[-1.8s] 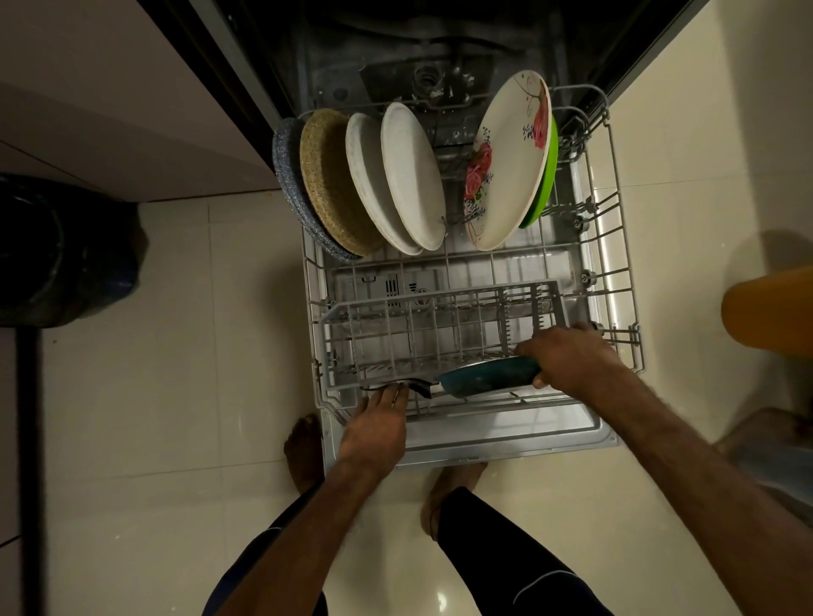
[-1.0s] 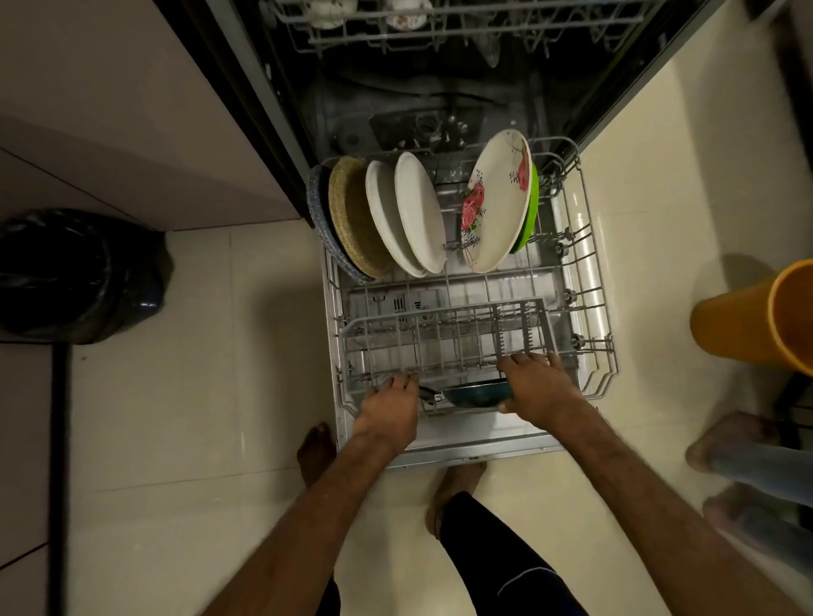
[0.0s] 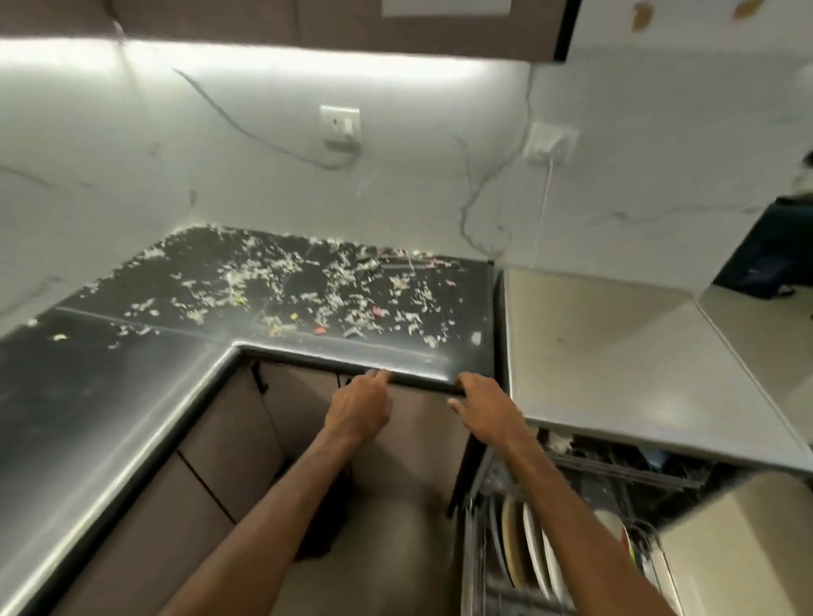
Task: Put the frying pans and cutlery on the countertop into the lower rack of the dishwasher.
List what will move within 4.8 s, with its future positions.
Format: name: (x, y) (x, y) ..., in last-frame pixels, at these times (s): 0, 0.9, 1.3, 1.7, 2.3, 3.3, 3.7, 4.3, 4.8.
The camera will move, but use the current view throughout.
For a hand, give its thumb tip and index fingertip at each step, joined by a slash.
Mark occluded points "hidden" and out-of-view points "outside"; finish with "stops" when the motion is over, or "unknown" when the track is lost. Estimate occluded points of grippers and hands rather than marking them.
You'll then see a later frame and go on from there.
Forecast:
steel fork: hidden (385, 235) (373, 241) (373, 257) (385, 268) (545, 478) (575, 599) outside outside
left hand: (388, 393)/(389, 378) (367, 280)/(365, 271) (348, 269)/(343, 260) (347, 284)/(340, 275) (382, 292)/(382, 285) (520, 469)/(520, 481) (531, 588)/(541, 591) outside outside
right hand: (449, 399)/(458, 384) (403, 261)/(394, 255) (381, 252)/(370, 243) (378, 265)/(371, 260) (405, 277)/(409, 274) (583, 522)/(585, 519) outside outside outside

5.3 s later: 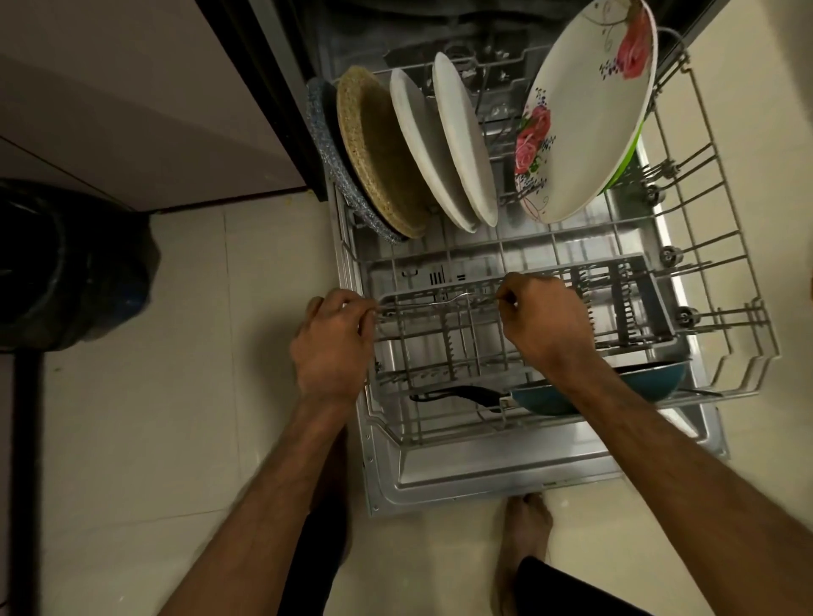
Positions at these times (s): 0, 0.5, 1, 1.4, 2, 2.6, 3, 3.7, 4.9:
steel fork: (437, 302) (432, 303) (438, 298) (440, 295) (442, 298) (499, 275) (589, 267) (588, 267) hidden
left hand: (368, 316)/(369, 309) (370, 312)/(369, 306) (377, 313)/(377, 302) (382, 314)/(379, 308) (370, 322)/(380, 305) (435, 295)/(438, 287) (530, 272)/(528, 268) (523, 281)/(528, 264) unknown
right hand: (502, 297)/(501, 296) (495, 294)/(495, 287) (493, 289)/(494, 283) (494, 292)/(493, 284) (501, 288)/(503, 283) (577, 269)/(574, 267) (657, 267)/(652, 261) (650, 265)/(648, 253) unknown

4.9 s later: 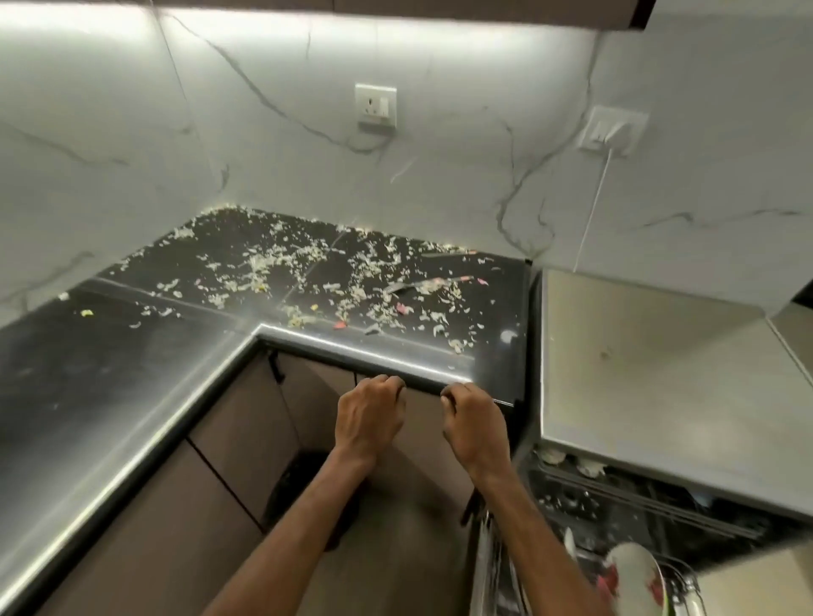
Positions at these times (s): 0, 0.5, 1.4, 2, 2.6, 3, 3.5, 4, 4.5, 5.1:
steel fork: (410, 286) (410, 286) (393, 297) (418, 264) (500, 408) (543, 552) outside outside outside outside
left hand: (403, 392)/(397, 403) (365, 318)/(364, 330) (371, 283)/(373, 288) (412, 285)/(410, 268) (474, 399)/(486, 400) (538, 516)/(531, 521) outside outside outside outside
right hand: (447, 394)/(444, 396) (421, 310)/(422, 313) (396, 289)/(393, 286) (417, 256)/(420, 252) (527, 405)/(532, 409) (559, 606)/(565, 604) outside outside outside outside

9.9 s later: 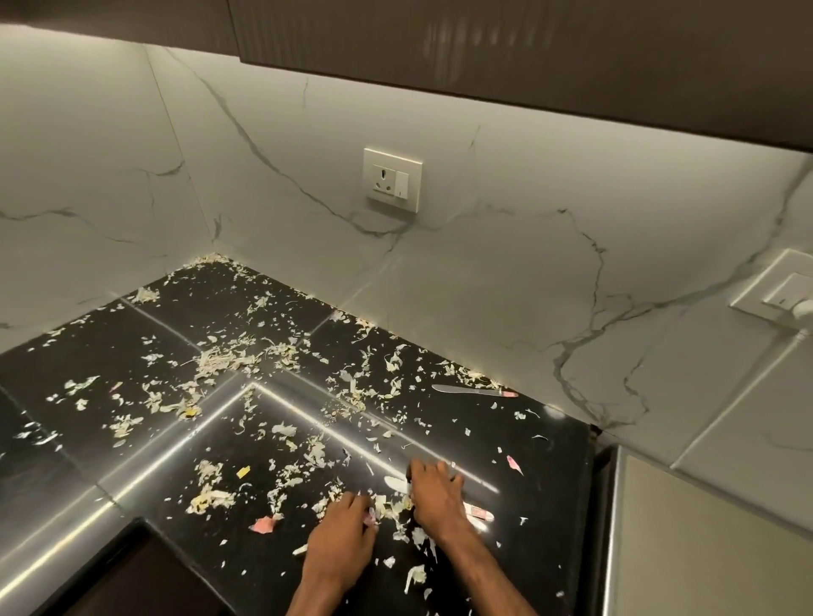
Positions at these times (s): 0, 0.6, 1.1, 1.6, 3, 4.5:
steel table knife: (440, 500) (428, 496) (433, 506) (441, 473) hidden outside
left hand: (379, 512)/(377, 500) (409, 507)/(403, 494) (404, 499)/(399, 492) (435, 467)/(437, 457) outside outside
right hand: (431, 490)/(413, 467) (467, 498)/(452, 474) (476, 501)/(460, 488) (445, 492)/(449, 484) unknown

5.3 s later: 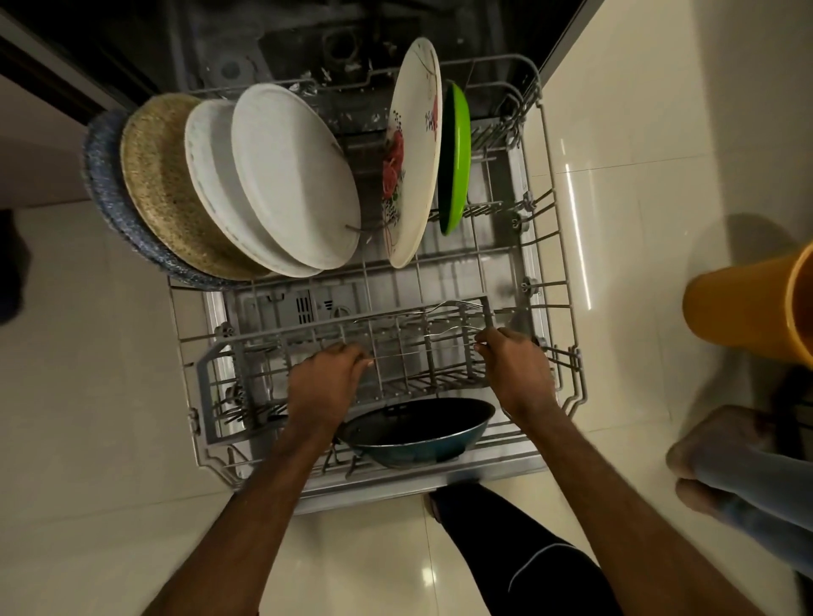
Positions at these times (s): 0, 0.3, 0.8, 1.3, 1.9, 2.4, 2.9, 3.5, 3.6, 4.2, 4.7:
left hand: (369, 355)/(364, 350) (358, 354)/(354, 352) outside unknown
right hand: (486, 351)/(480, 340) (490, 361)/(486, 348) (97, 290)/(93, 264) unknown

